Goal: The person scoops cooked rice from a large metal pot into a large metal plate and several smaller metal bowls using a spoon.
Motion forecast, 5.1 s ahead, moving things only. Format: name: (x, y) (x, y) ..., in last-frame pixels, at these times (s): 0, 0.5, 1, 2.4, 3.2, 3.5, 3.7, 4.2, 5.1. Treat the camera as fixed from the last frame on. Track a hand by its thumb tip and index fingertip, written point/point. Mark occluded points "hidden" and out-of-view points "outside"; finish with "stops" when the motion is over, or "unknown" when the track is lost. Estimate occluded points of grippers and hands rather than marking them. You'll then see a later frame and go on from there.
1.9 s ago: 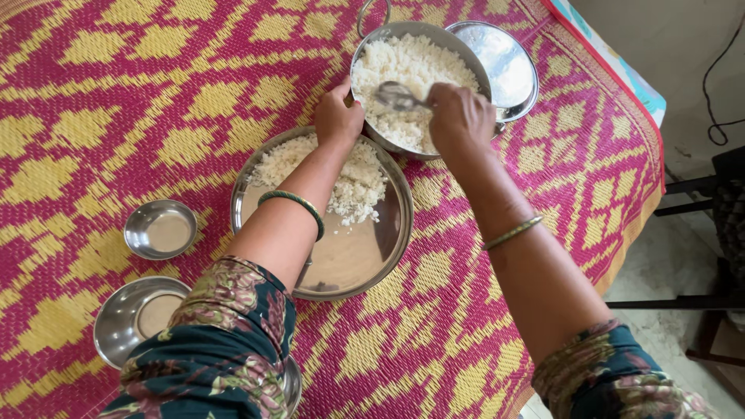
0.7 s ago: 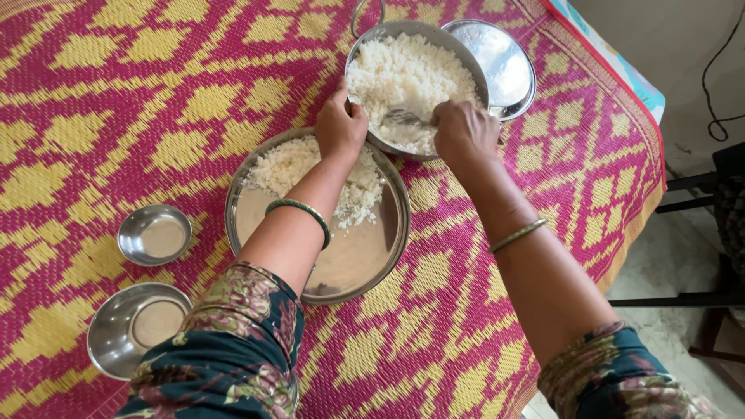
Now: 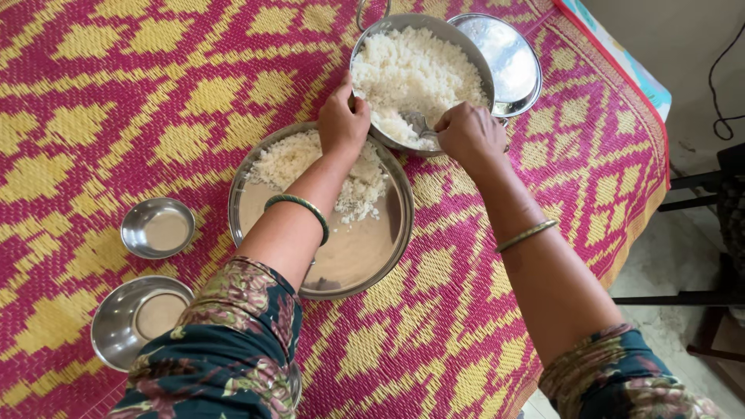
metal serving spoon: (426, 128) (417, 124) (387, 152) (410, 128) (429, 112) (411, 130) (421, 125) (393, 134) (407, 114)
left hand: (358, 97)/(345, 72) (342, 86)/(347, 85) (337, 88)/(341, 97) (346, 98)/(348, 95) (356, 102)/(347, 117) (357, 104)/(347, 102) (356, 104)/(346, 104) (346, 90)/(349, 102) (360, 101)/(341, 120)
right hand: (449, 133)/(438, 129) (443, 140)/(432, 131) (406, 163)/(402, 157) (435, 145)/(428, 133) (460, 125)/(450, 123) (437, 135)/(421, 135) (447, 133)/(438, 126) (422, 151)/(415, 139) (439, 129)/(429, 125)

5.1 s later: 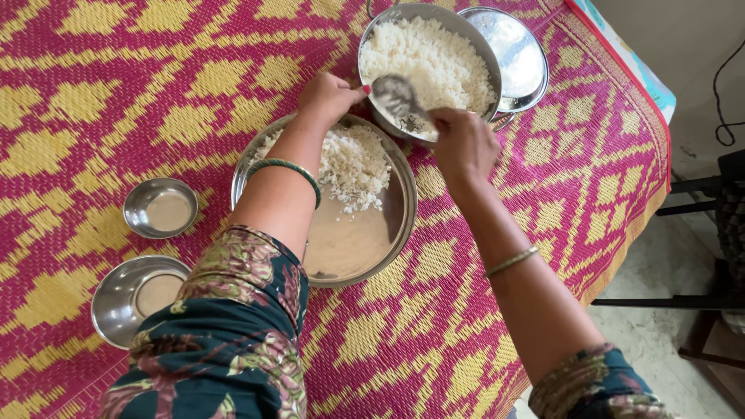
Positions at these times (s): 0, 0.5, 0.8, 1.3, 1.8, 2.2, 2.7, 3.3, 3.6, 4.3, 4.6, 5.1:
metal serving spoon: (413, 107) (416, 101) (448, 105) (421, 117) (402, 95) (458, 114) (414, 103) (397, 98) (413, 101) (427, 95) (420, 102) (432, 120)
right hand: (445, 123)/(435, 119) (454, 105)/(438, 108) (482, 112)/(471, 114) (455, 116)/(445, 124) (438, 106)/(427, 108) (482, 119)/(485, 122) (446, 117)/(441, 112) (433, 101)/(424, 106) (436, 107)/(432, 105) (466, 103)/(456, 102) (453, 116)/(447, 119) (448, 110)/(458, 124)

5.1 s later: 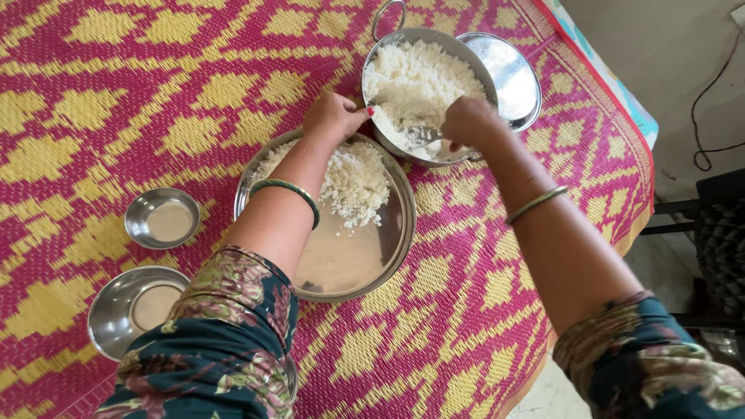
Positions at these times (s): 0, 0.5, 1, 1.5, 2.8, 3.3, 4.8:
metal serving spoon: (432, 139) (441, 137) (432, 125) (410, 99) (430, 130) (426, 135) (467, 121)
right hand: (448, 130)/(457, 144) (468, 148)/(476, 136) (457, 126)/(461, 132) (429, 106)/(439, 118) (460, 122)/(469, 124) (444, 120)/(445, 129) (493, 114)/(493, 122)

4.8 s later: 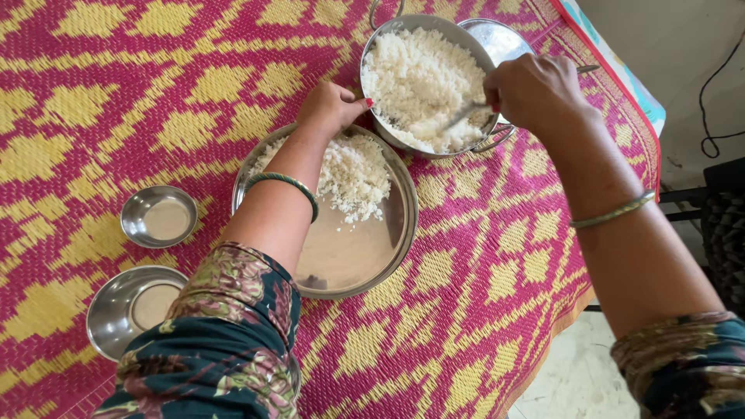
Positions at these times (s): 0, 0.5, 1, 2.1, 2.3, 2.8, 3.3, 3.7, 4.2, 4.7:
metal serving spoon: (468, 111) (416, 83) (454, 138) (441, 141) (442, 141) (445, 139) (443, 141) (462, 127) (426, 104) (437, 137)
large steel plate: (325, 211) (325, 211) (325, 211) (317, 192) (316, 192) (317, 188) (318, 195) stops
left hand: (367, 106)/(358, 109) (367, 106)/(359, 116) (371, 106)/(359, 114) (224, 155)/(216, 148) (267, 138)/(261, 128) (252, 135)/(247, 127) (241, 129)/(235, 132) (390, 111)/(374, 64) (375, 113)/(357, 60) (374, 117)/(357, 57)
right hand: (495, 103)/(495, 111) (438, 84)/(434, 92) (477, 132)/(474, 136) (466, 149)/(463, 148) (470, 149)/(464, 149) (471, 145)/(464, 147) (472, 144)/(465, 149) (493, 134)/(485, 129) (453, 112)/(448, 111) (470, 130)/(474, 146)

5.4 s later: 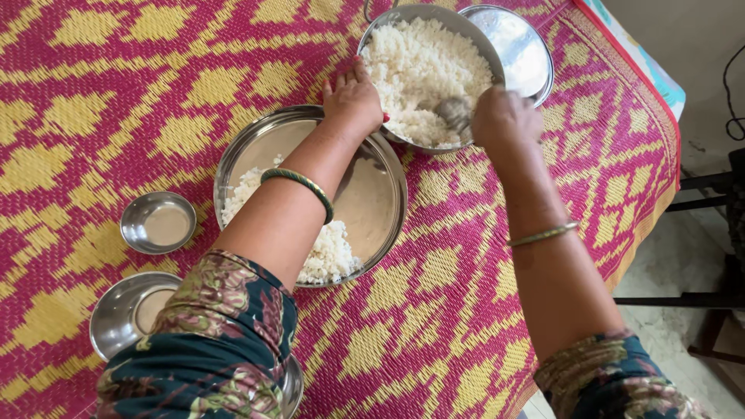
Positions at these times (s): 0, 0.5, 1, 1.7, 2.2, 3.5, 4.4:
metal serving spoon: (461, 115) (428, 125) (446, 119) (439, 123) (435, 116) (416, 110) (425, 126)
left hand: (377, 111)/(352, 54) (379, 108)/(352, 54) (379, 111)/(352, 55) (385, 116)/(355, 58) (363, 80)/(351, 66) (351, 87)/(350, 84) (377, 106)/(357, 67)
right hand: (483, 107)/(485, 116) (448, 120)/(444, 124) (460, 119)/(462, 120) (451, 131)/(449, 133) (455, 129)/(455, 126) (436, 142)/(430, 135) (450, 130)/(447, 133)

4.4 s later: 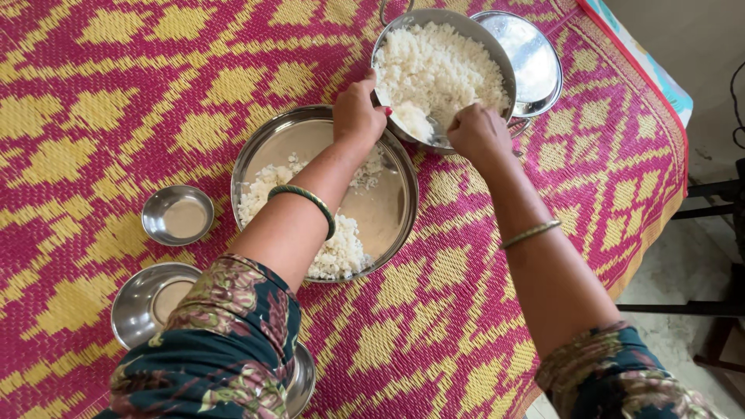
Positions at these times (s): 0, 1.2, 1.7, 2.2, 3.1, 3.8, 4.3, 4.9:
metal serving spoon: (435, 128) (427, 142) (377, 140) (380, 126) (461, 102) (439, 121) (442, 114) (451, 111)
left hand: (389, 108)/(371, 69) (355, 97)/(348, 66) (347, 99)/(346, 85) (340, 90)/(346, 85) (372, 97)/(366, 67) stops
right hand: (461, 132)/(457, 135) (445, 152)/(444, 148) (391, 159)/(394, 157) (407, 151)/(406, 147) (486, 108)/(476, 108) (454, 121)/(450, 116) (473, 121)/(461, 127) (466, 124)/(463, 121)

